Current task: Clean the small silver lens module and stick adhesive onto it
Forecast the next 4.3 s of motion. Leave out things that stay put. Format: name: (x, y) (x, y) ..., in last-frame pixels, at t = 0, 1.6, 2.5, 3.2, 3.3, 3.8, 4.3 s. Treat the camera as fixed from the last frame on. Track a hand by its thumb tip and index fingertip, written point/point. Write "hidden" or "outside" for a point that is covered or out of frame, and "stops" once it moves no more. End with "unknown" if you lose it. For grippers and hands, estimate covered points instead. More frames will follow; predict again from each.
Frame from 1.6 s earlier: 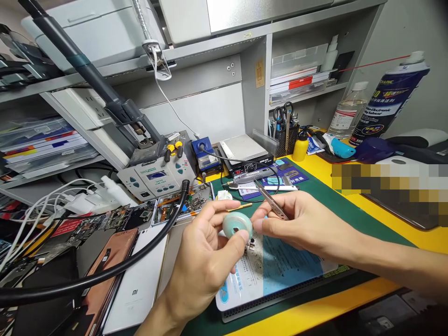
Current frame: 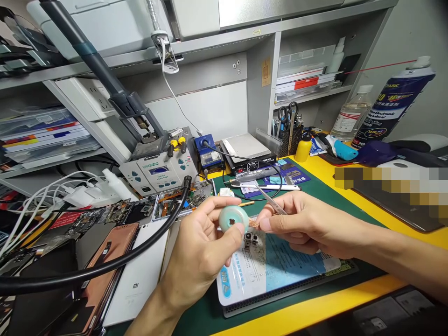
mint green adhesive tape spool: (234, 220) (130, 306) (125, 319) (125, 331) (126, 329) (129, 329) (183, 240)
metal tweezers: (274, 204) (276, 194) (266, 174) (273, 185) (281, 195) (272, 178) (291, 170)
left hand: (250, 222)/(240, 203) (143, 317)/(146, 274) (116, 311)/(132, 275) outside/(132, 294) outside/(133, 294) (137, 332)/(133, 297) (194, 244)/(188, 220)
right hand: (259, 224)/(268, 231) (263, 200)/(275, 216) (262, 188)/(259, 184) (286, 195)/(267, 185) (301, 194)/(273, 177) (267, 184)/(279, 196) (273, 185)/(273, 192)

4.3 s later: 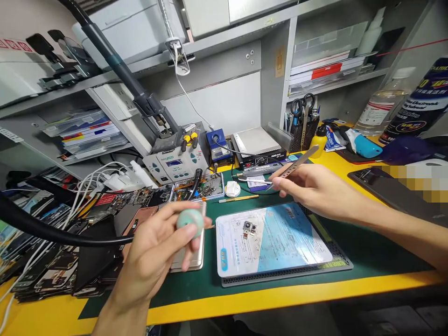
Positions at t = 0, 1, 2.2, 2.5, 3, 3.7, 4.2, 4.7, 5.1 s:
mint green adhesive tape spool: (190, 222) (237, 208) (242, 216) stops
metal tweezers: (293, 168) (290, 194) (289, 209) (290, 210) (292, 211) (293, 210) (295, 212) (298, 217) (297, 216)
left hand: (197, 226)/(195, 207) (250, 213)/(250, 200) (250, 224)/(255, 209) stops
right hand: (273, 182)/(274, 189) (263, 213)/(272, 218) (262, 225)/(264, 231) (262, 225)/(263, 231) (263, 227)/(262, 230) (264, 228)/(263, 231) (264, 230)/(261, 230) stops

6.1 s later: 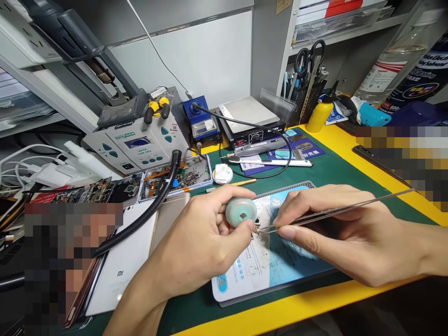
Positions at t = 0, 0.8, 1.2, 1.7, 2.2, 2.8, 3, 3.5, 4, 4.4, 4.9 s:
mint green adhesive tape spool: (241, 212) (256, 247) (260, 259) (262, 258) (258, 253) (259, 249) (259, 250) (260, 250) (256, 252) stops
metal tweezers: (335, 210) (325, 193) (327, 201) (326, 207) (323, 201) stops
left hand: (255, 223)/(258, 203) (243, 259)/(266, 245) (251, 273)/(276, 264) (250, 273)/(275, 261) (245, 269)/(269, 254) (246, 267)/(270, 249) (248, 268)/(270, 251) (246, 266)/(270, 251) (246, 269)/(270, 250) (248, 268)/(268, 248) (250, 270)/(268, 248)
right hand: (285, 235)/(283, 237) (285, 218)/(290, 215) (285, 223)/(282, 229) (285, 233)/(275, 236) (283, 232)/(277, 231) (283, 227)/(278, 229) (282, 230)/(277, 232) (282, 225)/(276, 230) (282, 228)/(277, 228) (285, 231)/(279, 231) unknown

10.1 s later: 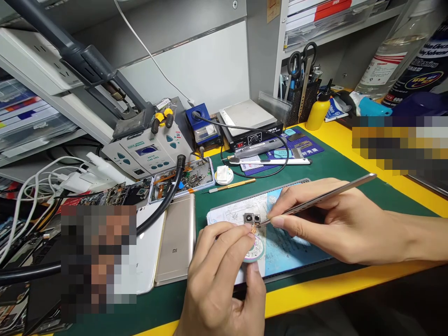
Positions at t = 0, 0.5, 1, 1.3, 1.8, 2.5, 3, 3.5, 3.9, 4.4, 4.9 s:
mint green adhesive tape spool: (253, 248) (254, 249) (254, 250) (252, 256) (243, 256) (247, 256) stops
metal tweezers: (317, 200) (318, 199) (318, 198) (319, 202) (309, 206) stops
left hand: (247, 261)/(264, 242) (246, 262)/(264, 244) (245, 260)/(265, 244) (244, 266)/(263, 251) (241, 266)/(254, 256) (243, 263)/(256, 251) stops
right hand: (278, 225)/(272, 229) (278, 223)/(275, 228) (278, 222)/(277, 228) (278, 225)/(275, 231) (275, 235)/(266, 234) (274, 235)/(266, 234) (273, 233)/(265, 232) (276, 237)/(268, 234) (275, 231)/(269, 233) (276, 235)/(266, 232) (273, 233)/(265, 235)

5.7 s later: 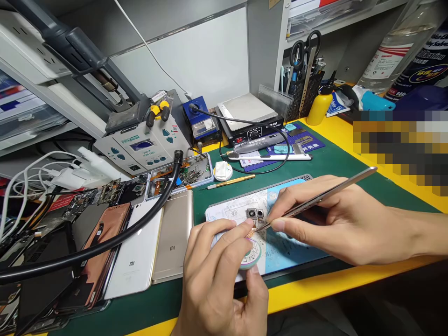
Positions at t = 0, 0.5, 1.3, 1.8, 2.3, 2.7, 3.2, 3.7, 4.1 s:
mint green adhesive tape spool: (250, 255) (249, 255) (249, 255) (250, 255) (249, 254) (249, 257) (229, 247) (216, 239) (216, 237)
metal tweezers: (316, 199) (316, 200) (315, 200) (312, 202) (309, 200) (307, 193) (313, 174) (324, 175) (317, 175)
left hand: (245, 263)/(259, 247) (245, 263)/(259, 249) (245, 264)/(258, 250) (244, 266)/(260, 251) (248, 269)/(265, 253) (249, 269)/(267, 255) (237, 259)/(245, 245) (224, 243)/(204, 215) (227, 240)/(210, 211)
right hand: (275, 229)/(270, 231) (276, 227)/(269, 231) (275, 224)/(269, 228) (274, 228)/(269, 233) (275, 227)/(270, 228) (278, 223)/(274, 224) (288, 203)/(293, 211) (297, 205)/(306, 213) (289, 207)/(303, 215)

